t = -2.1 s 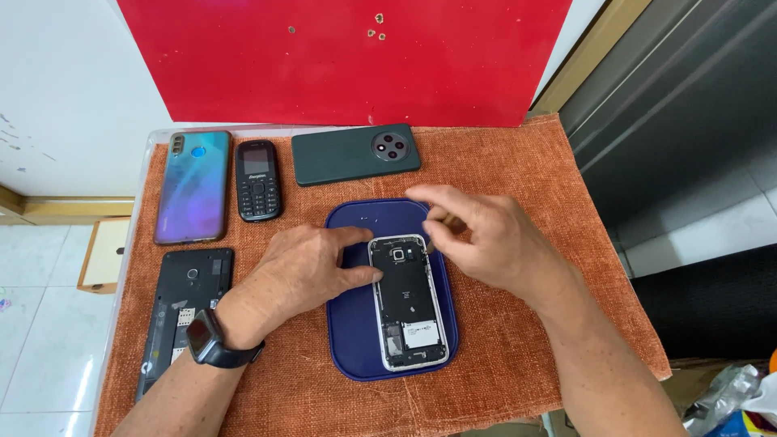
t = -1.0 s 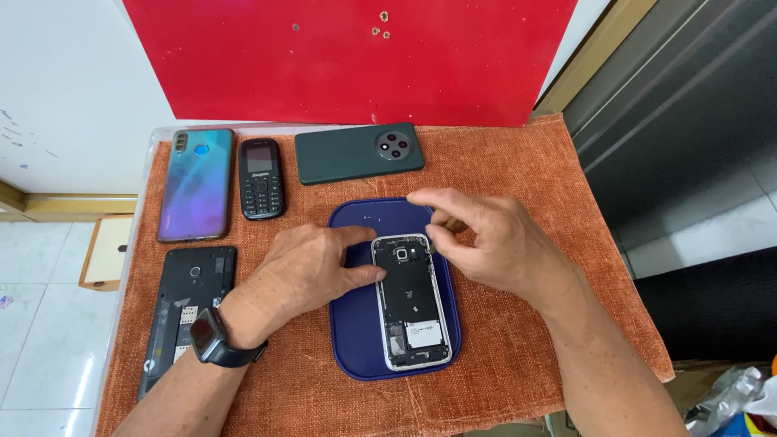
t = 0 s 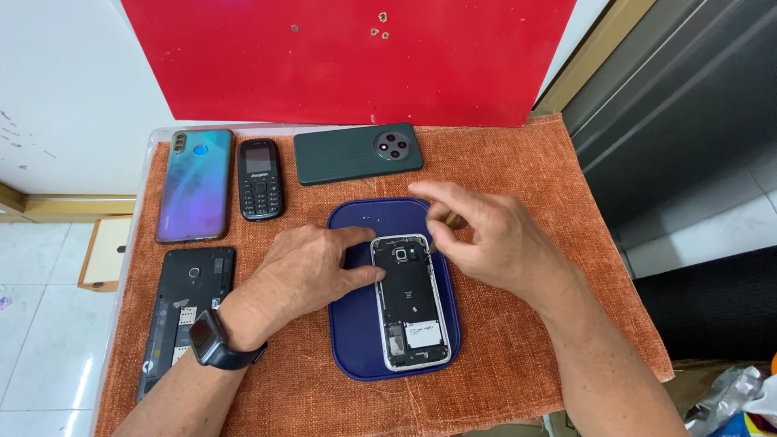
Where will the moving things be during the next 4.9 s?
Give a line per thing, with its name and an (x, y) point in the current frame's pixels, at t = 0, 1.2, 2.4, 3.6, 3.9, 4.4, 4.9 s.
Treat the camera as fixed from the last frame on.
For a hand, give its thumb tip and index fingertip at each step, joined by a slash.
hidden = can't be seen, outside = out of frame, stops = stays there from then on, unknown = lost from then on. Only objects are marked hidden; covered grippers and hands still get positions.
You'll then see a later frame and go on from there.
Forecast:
right hand: (438, 226)/(409, 181) (436, 221)/(410, 184) (439, 218)/(417, 174) (438, 215)/(417, 174) (440, 215)/(415, 173) (438, 226)/(406, 191) (433, 227)/(399, 195)

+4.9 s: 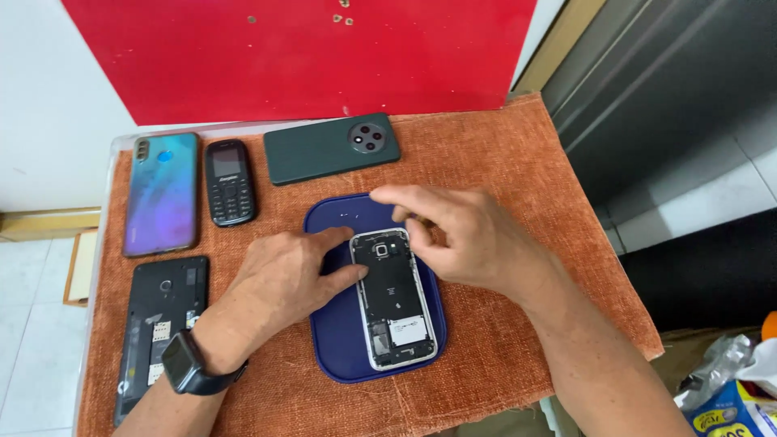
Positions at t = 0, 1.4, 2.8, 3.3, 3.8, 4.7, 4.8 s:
right hand: (411, 221)/(372, 190) (408, 231)/(369, 190) (410, 216)/(387, 178) (413, 222)/(376, 197) (418, 220)/(381, 203) (408, 215)/(387, 185) (420, 227)/(378, 201)

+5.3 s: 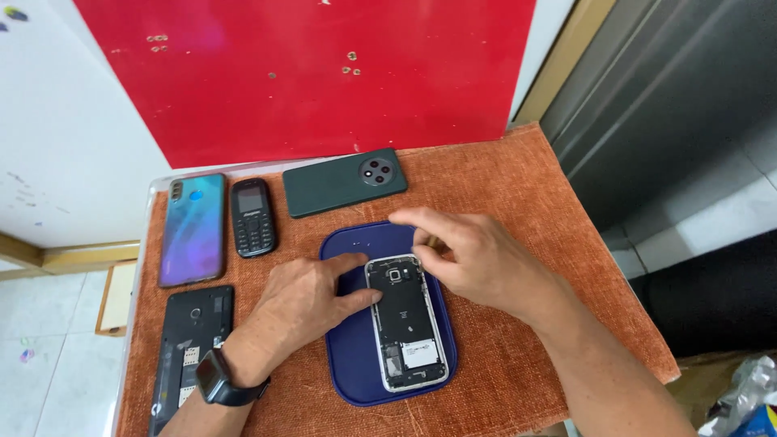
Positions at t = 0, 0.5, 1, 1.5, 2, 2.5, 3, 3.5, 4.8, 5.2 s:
right hand: (419, 249)/(391, 219) (416, 258)/(383, 233) (412, 254)/(395, 217) (421, 246)/(396, 216) (423, 257)/(383, 216) (422, 255)/(383, 213) (420, 257)/(387, 208) (424, 256)/(384, 218) (426, 253)/(386, 233) (415, 247)/(399, 211)

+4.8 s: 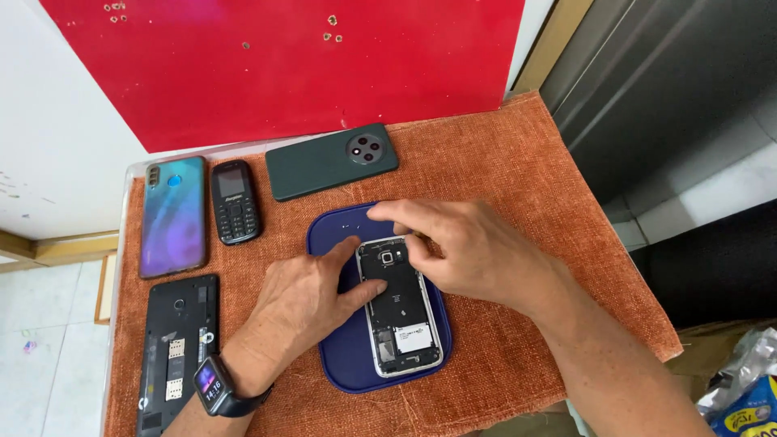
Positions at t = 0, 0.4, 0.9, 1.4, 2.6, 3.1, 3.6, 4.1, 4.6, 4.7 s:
small brass-colored screwdriver: (415, 234) (425, 223) (420, 230) (421, 228) (398, 253) hidden hidden hidden hidden hidden
left hand: (379, 284)/(352, 237) (377, 289)/(352, 240) (383, 297)/(355, 236) (377, 296)/(352, 235) (398, 393)/(382, 344) (391, 379)/(376, 351) (397, 384)/(377, 359) (390, 384)/(374, 357) stops
right hand: (417, 234)/(373, 214) (405, 228)/(386, 190) (415, 238)/(378, 212) (402, 222)/(383, 194) (392, 227)/(360, 202) (415, 219)/(377, 197) (402, 238)/(354, 196) (400, 240)/(347, 205) (396, 234)/(358, 216) (394, 255)/(345, 218)

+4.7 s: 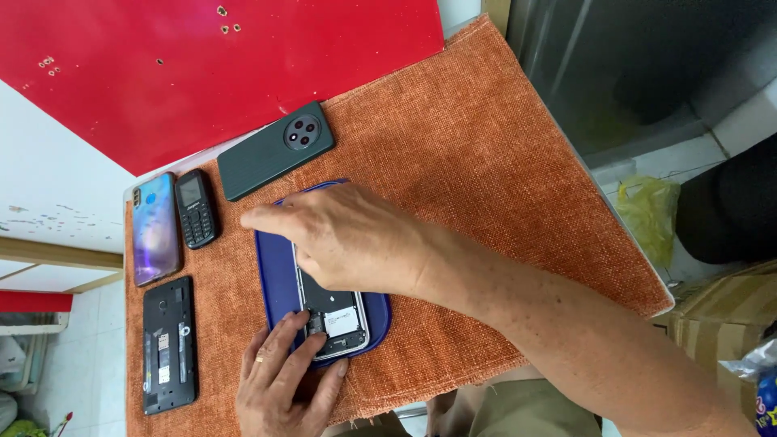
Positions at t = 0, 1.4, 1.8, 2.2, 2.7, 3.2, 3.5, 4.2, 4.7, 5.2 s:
small brass-colored screwdriver: hidden hidden (297, 213) (298, 194) (327, 181) hidden hidden hidden hidden hidden
left hand: (344, 361)/(321, 338) (295, 342)/(283, 302) (309, 233)/(296, 209) (301, 217)/(297, 200) (299, 250)/(299, 227) (301, 253)/(307, 230) (303, 253)/(306, 229) (304, 254)/(309, 230) (303, 254)/(314, 241) (309, 256)/(319, 230)
right hand: (308, 243)/(245, 217) (292, 185)/(246, 158) (298, 188)/(255, 158) (297, 169)/(255, 135) (311, 178)/(277, 146) (279, 226)/(259, 205) (282, 227)/(261, 205) (278, 234)/(255, 216) (276, 218)/(266, 223) (261, 229)/(217, 209)

